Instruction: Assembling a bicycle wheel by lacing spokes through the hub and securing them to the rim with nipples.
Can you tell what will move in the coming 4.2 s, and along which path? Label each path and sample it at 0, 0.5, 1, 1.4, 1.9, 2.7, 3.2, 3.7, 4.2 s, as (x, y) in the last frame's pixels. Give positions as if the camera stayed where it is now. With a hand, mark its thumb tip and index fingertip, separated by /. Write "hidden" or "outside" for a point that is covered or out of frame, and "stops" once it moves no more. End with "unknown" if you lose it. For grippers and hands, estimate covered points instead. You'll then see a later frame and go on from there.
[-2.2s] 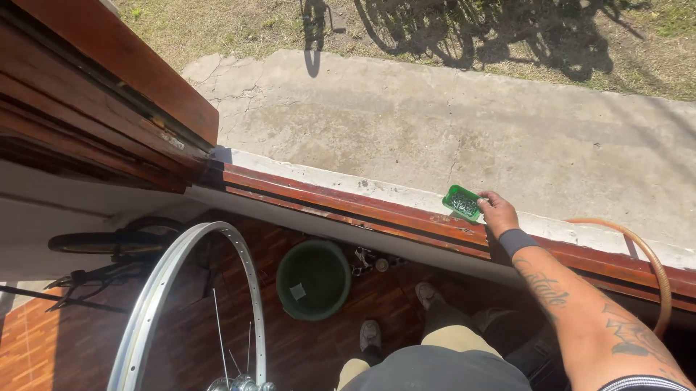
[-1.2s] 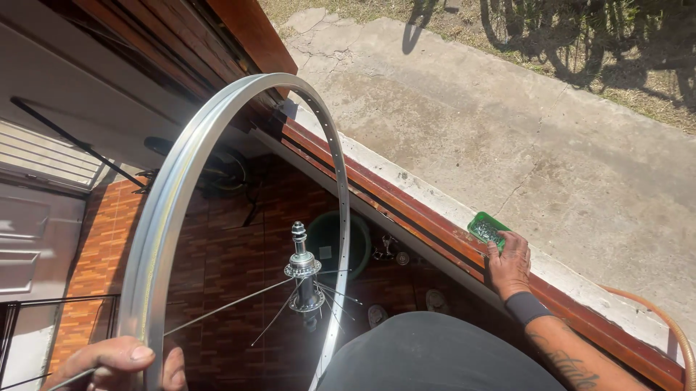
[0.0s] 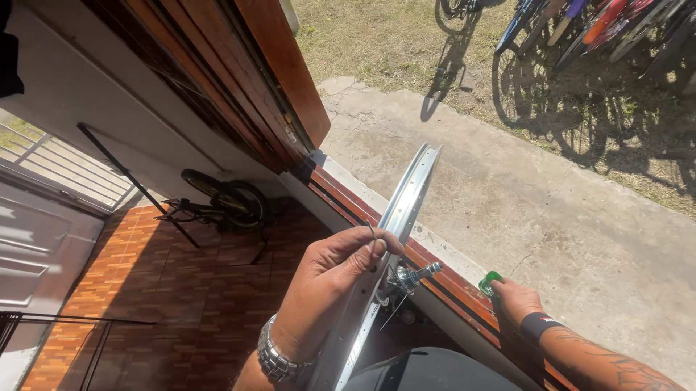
silver bicycle rim: (383, 261) (374, 245) (364, 243) (349, 263) (335, 283) (323, 287) (316, 288) (321, 289) (332, 278)
silver hub with spokes: (405, 280) (402, 271) (384, 274) (368, 295) (353, 297) (340, 296) (342, 298) (352, 296) (356, 301)
left hand: (383, 248)/(397, 250) (362, 238)/(381, 246) (364, 231)/(382, 235) (364, 228)/(382, 234) (361, 225)/(382, 227) (358, 221)/(377, 221) (351, 220)/(372, 226) (346, 234)/(365, 223) (355, 231)/(370, 221)
right hand: (503, 300)/(494, 290) (500, 301)/(495, 289) (501, 275)/(502, 273) (480, 173)/(480, 158) (361, 189)/(350, 185) (360, 190)/(345, 192) (359, 188)/(344, 193) (357, 185)/(328, 180) (357, 197)/(335, 200)

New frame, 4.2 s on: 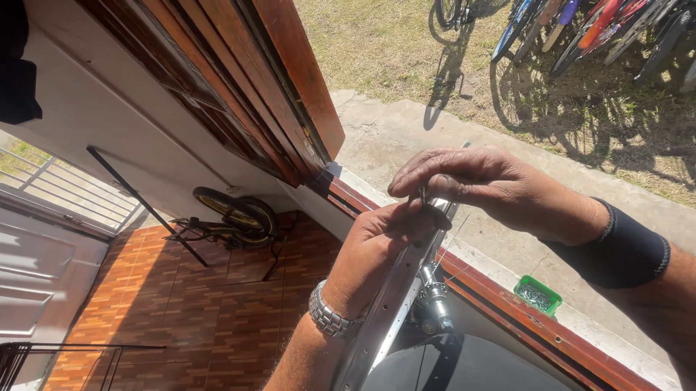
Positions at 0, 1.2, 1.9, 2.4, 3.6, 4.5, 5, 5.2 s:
silver bicycle rim: (402, 277) (411, 284) (408, 295) (410, 291) (409, 289) (420, 277) (425, 248) (425, 249)
silver hub with spokes: (432, 299) (446, 308) (433, 306) (431, 306) (432, 299) (454, 283) (444, 273) (441, 273)
silver spoke nipple: (422, 191) hidden hidden hidden hidden (447, 202) (420, 197) (416, 205)
left hand: (425, 227)/(437, 216) (424, 234)/(442, 224) (442, 220)/(455, 215) (441, 216)/(452, 217) (437, 226)/(452, 206) (442, 224)/(454, 234) (419, 220)/(431, 239) (415, 224)/(425, 244)
right hand: (435, 189)/(406, 195) (436, 203)/(423, 210) (447, 213)/(431, 218) (453, 202)/(431, 213) (460, 195)/(430, 192) (450, 220)/(466, 174) (468, 351)/(446, 322) (476, 341)/(456, 323)

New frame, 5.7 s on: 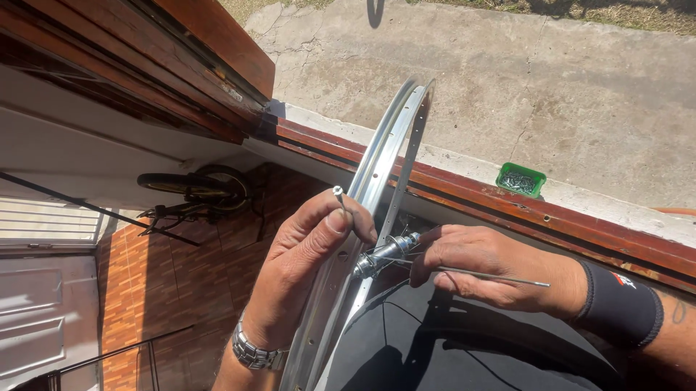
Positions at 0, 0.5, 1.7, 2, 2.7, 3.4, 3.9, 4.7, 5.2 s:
silver bicycle rim: (353, 234) (311, 242) (301, 340) (321, 336) (336, 293) (351, 289) stops
silver hub with spokes: (384, 255) (360, 277) (302, 340) (326, 331) (330, 313) (341, 305) (343, 303) (340, 301) (335, 297)
silver spoke nipple: (338, 192) (246, 373) outside outside hidden hidden hidden hidden hidden
left hand: (341, 216)/(362, 237) (266, 366)/(288, 375) outside/(283, 382) (300, 365)/(341, 340) (318, 376)/(348, 347) (323, 385)/(355, 358) stops
right hand: (435, 284)/(426, 282) (356, 243)/(350, 244) (346, 347)/(317, 303) (355, 324)/(329, 303) (358, 314)/(344, 297) (348, 306)/(338, 295) (352, 303)/(337, 294) (347, 301)/(332, 296) (344, 303)/(334, 292)

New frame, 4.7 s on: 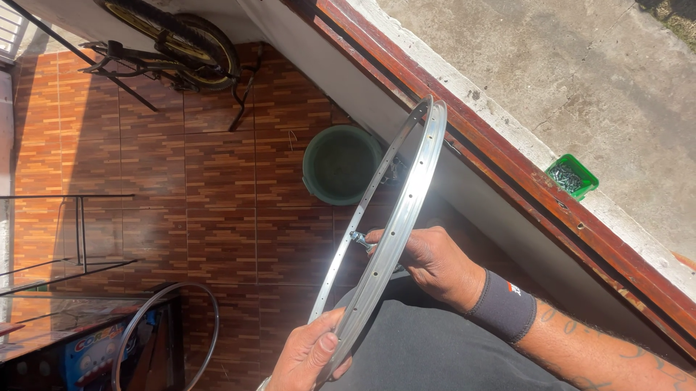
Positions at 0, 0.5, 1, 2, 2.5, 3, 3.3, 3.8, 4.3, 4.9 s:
silver bicycle rim: (386, 234) (387, 235) (376, 275) (402, 210) (411, 204) (421, 197) (435, 268) (429, 257) (432, 255) (437, 257)
silver hub with spokes: (378, 252) (376, 246) (364, 263) (470, 280) (440, 261) (418, 247) (373, 257) stops
left hand: (330, 333)/(364, 307) (332, 336)/(366, 312) (316, 385)/(365, 375) (388, 236)/(395, 214) unknown
right hand: (388, 255)/(369, 242) (391, 259)/(372, 239) (394, 279)/(362, 249) (466, 250)/(455, 244) (546, 198)/(542, 184) (553, 179)/(545, 174) (552, 178)/(546, 174) (552, 181)/(547, 177) (561, 173)/(555, 164) (563, 184)/(562, 161)

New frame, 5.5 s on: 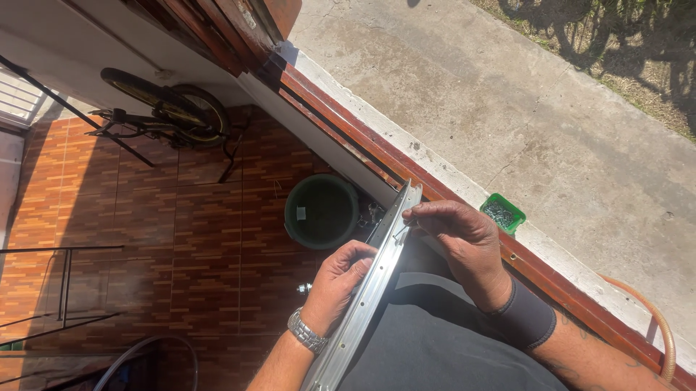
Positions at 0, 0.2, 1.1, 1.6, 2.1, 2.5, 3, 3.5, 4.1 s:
silver bicycle rim: (368, 288) (366, 287) (362, 287) (363, 291) (366, 294) (366, 296) (366, 297) (362, 301) (344, 290)
silver hub with spokes: (308, 288) (306, 289) (306, 290) (305, 290) (307, 295) (308, 296) (307, 298) (306, 299) (365, 286)
silver spoke nipple: (408, 223) (406, 222) (396, 224) (395, 222) (399, 230) (400, 233) (404, 231) (399, 227) (376, 215)
left hand: (370, 261)/(377, 258) (370, 261)/(377, 258) (368, 261)/(375, 257) (369, 262)/(375, 258) (371, 264)/(378, 262) (372, 269)/(380, 265) (372, 270)/(379, 265) (368, 269)/(375, 264) (353, 263)/(359, 262)
right hand: (425, 232)/(422, 210) (424, 236)/(421, 210) (416, 222)/(401, 214) (422, 222)/(401, 208) (415, 222)/(407, 222) (421, 232)/(408, 228) (413, 236)/(417, 225) (423, 229)/(406, 201) (442, 207)/(430, 197)

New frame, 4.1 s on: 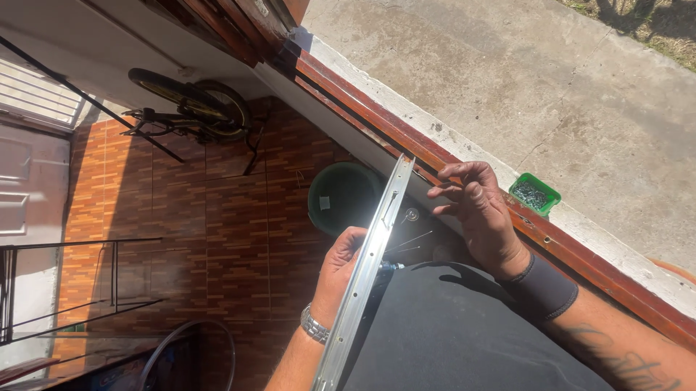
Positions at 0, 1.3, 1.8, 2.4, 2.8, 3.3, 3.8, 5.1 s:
silver bicycle rim: (364, 272) (351, 280) (341, 289) (305, 302) (320, 291) (321, 286) (326, 277) (301, 308)
silver hub with spokes: (385, 267) (382, 281) (389, 284) (350, 286) (328, 286) (319, 297) (332, 296) (301, 305)
silver spoke nipple: (395, 194) (359, 223) (342, 235) (269, 357) hidden hidden hidden hidden
left hand: (372, 244)/(379, 243) (339, 284)/(361, 239) (325, 303)/(353, 246) (265, 317)/(324, 295) (300, 308)/(334, 292) (310, 314)/(336, 300) (298, 344)/(324, 316) (268, 357)/(295, 355)
right hand: (464, 183)/(451, 174) (389, 264)/(384, 253) (407, 230)/(401, 218) (346, 256)/(334, 242) (343, 263)/(332, 245) (341, 285)/(337, 270) (372, 272)/(349, 244) (326, 291)/(313, 283)

